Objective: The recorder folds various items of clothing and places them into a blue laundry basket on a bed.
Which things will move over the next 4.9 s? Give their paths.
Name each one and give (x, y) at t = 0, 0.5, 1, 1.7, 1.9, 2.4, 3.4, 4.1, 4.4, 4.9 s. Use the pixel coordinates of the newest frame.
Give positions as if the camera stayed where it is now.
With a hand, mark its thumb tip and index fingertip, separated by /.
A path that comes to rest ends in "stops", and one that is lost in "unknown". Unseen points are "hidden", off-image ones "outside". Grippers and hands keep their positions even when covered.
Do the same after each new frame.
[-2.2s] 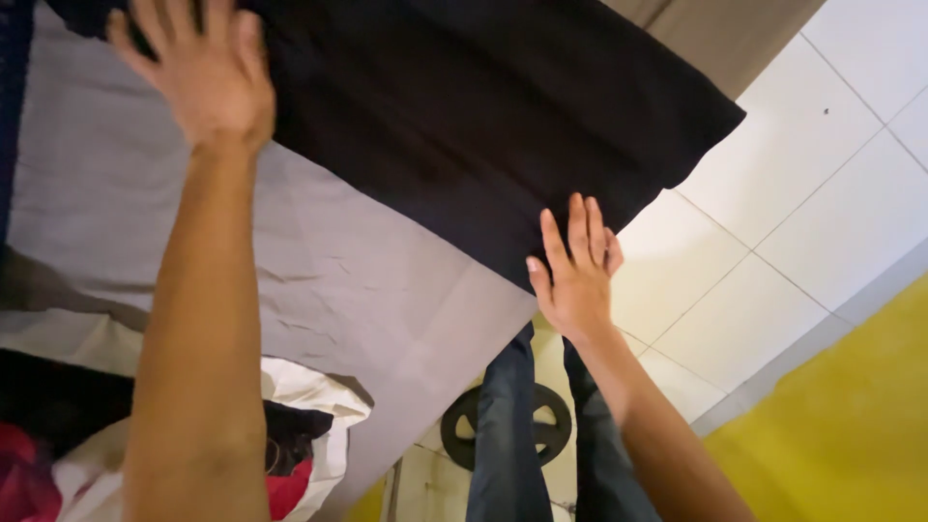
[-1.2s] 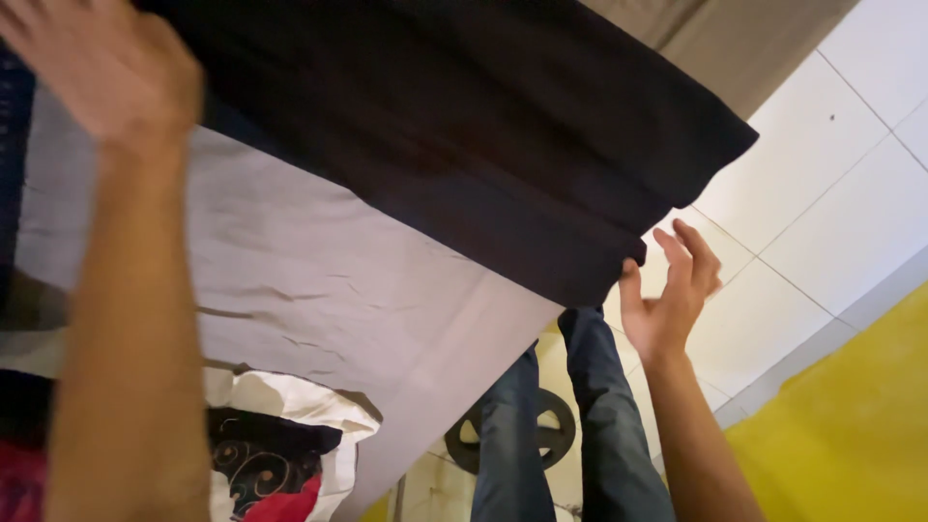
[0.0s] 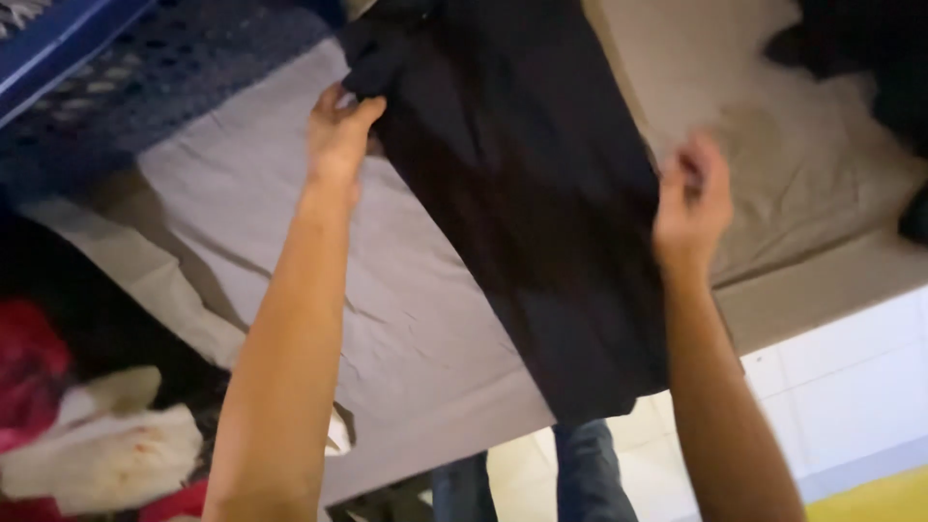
plain black T-shirt: (529, 196) (484, 175) (512, 227) (511, 246) (519, 253) (509, 261) (504, 264) (436, 164) (450, 192) (481, 230)
left hand: (373, 100)/(350, 76) (340, 110)/(323, 85) (411, 247)/(396, 245) (429, 276)/(391, 250) (451, 289)/(417, 266) (472, 279)/(439, 243) (405, 252)/(363, 219) (320, 142)/(292, 120) (341, 223)/(341, 215) (407, 327)/(405, 309)

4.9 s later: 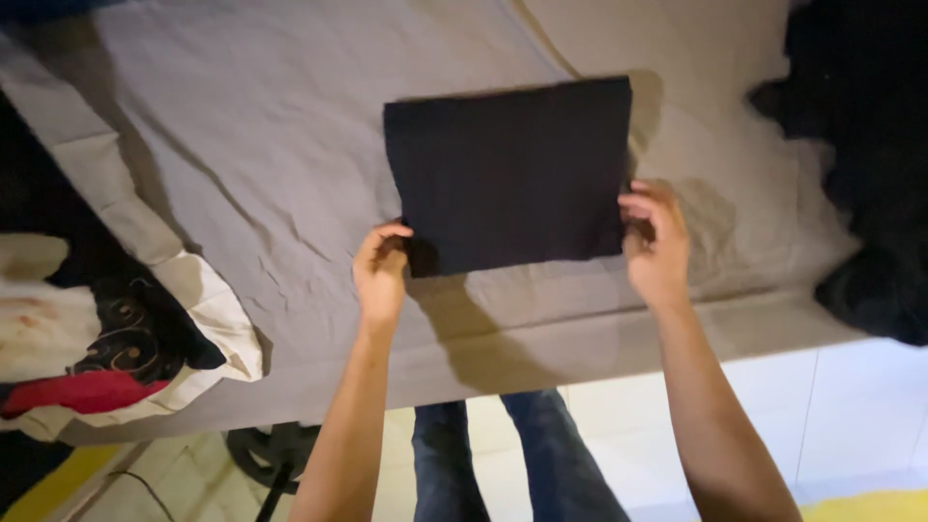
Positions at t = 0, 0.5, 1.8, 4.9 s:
plain black T-shirt: (510, 177) (509, 138) (352, 140) outside
left hand: (401, 253)/(406, 234) (455, 185)/(429, 141) (153, 233)/(122, 190) outside
right hand: (632, 226)/(623, 202) (570, 145)/(596, 88) (523, 156)/(518, 115) outside

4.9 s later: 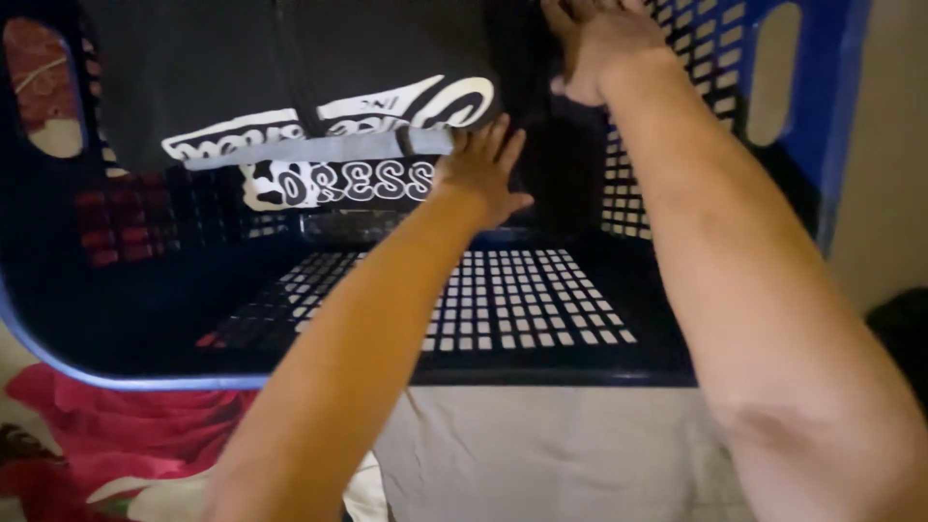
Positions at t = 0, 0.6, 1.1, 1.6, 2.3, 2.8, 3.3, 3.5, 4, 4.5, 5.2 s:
plain black T-shirt: (558, 145) (542, 212) hidden hidden hidden hidden hidden hidden hidden hidden hidden
black HOLDERSTAR T-shirt: hidden outside outside (882, 506) outside (533, 495) (519, 499) outside outside (415, 463) (465, 448)
left hand: (532, 197)/(520, 127) (565, 329)/(531, 247) (799, 489)/(852, 438) (833, 495)/(832, 466) outside outside outside outside outside outside outside
right hand: (563, 88)/outside (736, 290)/(794, 218) outside outside outside outside outside outside outside/(466, 509) unknown

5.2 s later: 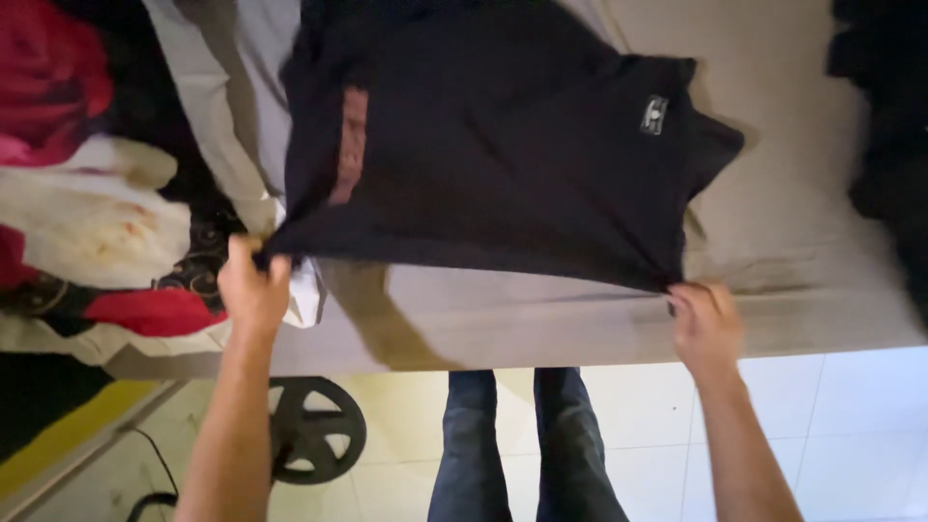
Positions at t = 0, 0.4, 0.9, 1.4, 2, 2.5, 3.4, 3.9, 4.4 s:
black HOLDERSTAR T-shirt: (486, 152) (514, 267) (517, 244) (529, 168) (539, 178) (531, 252) (554, 226) (538, 191) (545, 188)
left hand: (282, 252)/(263, 239) (345, 366)/(348, 333) (361, 171)/(349, 156) (277, 25)/outside (383, 345)/(343, 314) (371, 411)/(334, 371) (292, 142)/(285, 143) (266, 106)/(240, 81) (325, 7)/(300, 10)
right hand: (672, 294)/(671, 289) (708, 315)/(708, 308) (735, 185)/(738, 199) (834, 47)/(830, 52) (740, 299)/(743, 308) (750, 333)/(770, 341) (857, 99)/(855, 106) (822, 1)/outside (772, 50)/(792, 29)

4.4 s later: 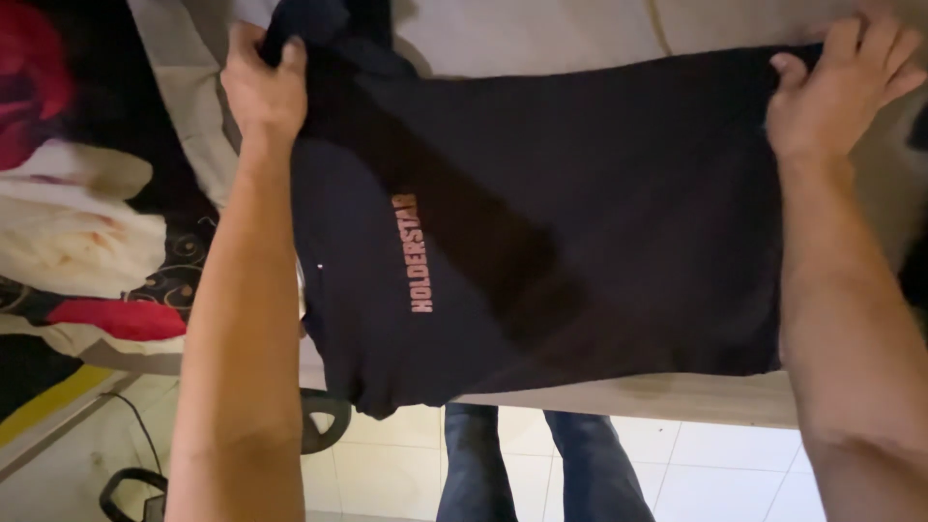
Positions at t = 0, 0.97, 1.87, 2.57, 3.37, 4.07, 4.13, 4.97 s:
black HOLDERSTAR T-shirt: (529, 232) (531, 244) (536, 212) (537, 215) (492, 265) (493, 279) (495, 279) (511, 275)
right hand: (783, 86)/(806, 66) (452, 10)/(454, 12) (474, 268)/(461, 256) (461, 382)/(460, 381) (454, 408)/(460, 369) (461, 368)/(464, 357) (459, 342)/(463, 329) (500, 441)/(476, 447)

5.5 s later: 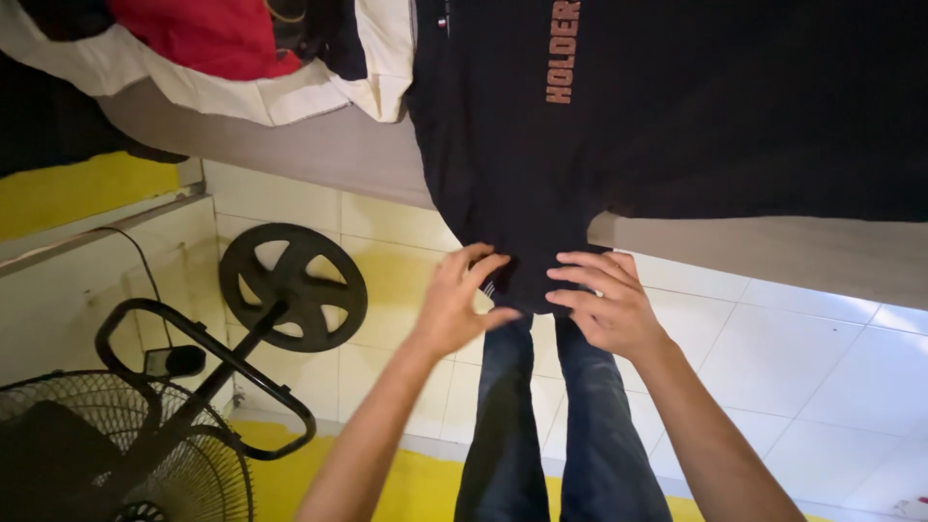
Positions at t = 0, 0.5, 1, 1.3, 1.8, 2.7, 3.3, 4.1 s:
black HOLDERSTAR T-shirt: (660, 101) (664, 102) (666, 86) (654, 77) (641, 84) (667, 113) (662, 112) (672, 109)
left hand: (507, 308)/(498, 257) (481, 288)/(459, 253) (444, 134)/(432, 117) (474, 171)/(417, 123) (408, 219)/(418, 198) (433, 246)/(416, 215) (376, 263)/(374, 239) (363, 126)/(353, 118)
right hand: (572, 305)/(552, 301) (583, 292)/(564, 290) (585, 153)/(597, 134) (573, 150)/(592, 122) (573, 216)/(560, 202) (846, 251)/(859, 259) (919, 241)/outside outside

